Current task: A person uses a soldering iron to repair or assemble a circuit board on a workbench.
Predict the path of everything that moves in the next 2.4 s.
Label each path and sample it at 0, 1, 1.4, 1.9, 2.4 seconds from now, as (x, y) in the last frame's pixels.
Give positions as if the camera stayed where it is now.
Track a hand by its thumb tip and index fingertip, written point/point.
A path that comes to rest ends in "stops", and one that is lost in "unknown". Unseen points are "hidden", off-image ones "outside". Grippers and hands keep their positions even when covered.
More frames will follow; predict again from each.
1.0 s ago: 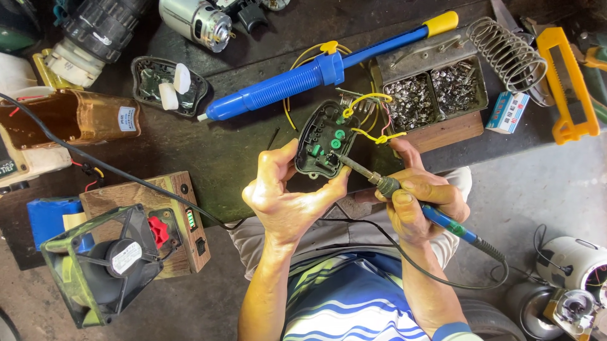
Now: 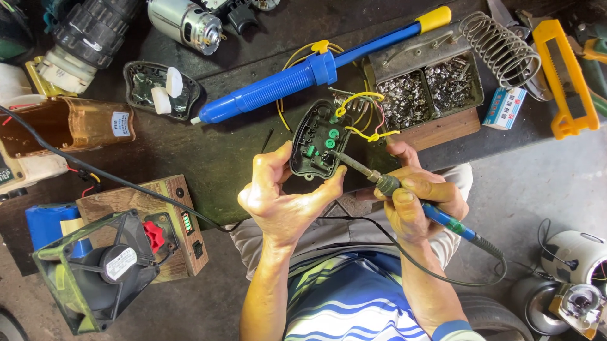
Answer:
blue-handled soldering iron: (427, 210) (428, 210) (462, 210) (470, 222) (443, 200)
black plastic housing with wired green circuit board: (321, 139) (321, 139) (326, 141) (344, 142) (342, 149)
left hand: (337, 165)/(286, 148) (337, 165)/(286, 149) (318, 165)/(299, 141) (295, 171)/(317, 154) (303, 169)/(329, 165)
right hand: (396, 192)/(402, 189) (395, 192)/(400, 189) (446, 195)/(448, 190) (440, 234)/(442, 190) (403, 204)/(421, 176)

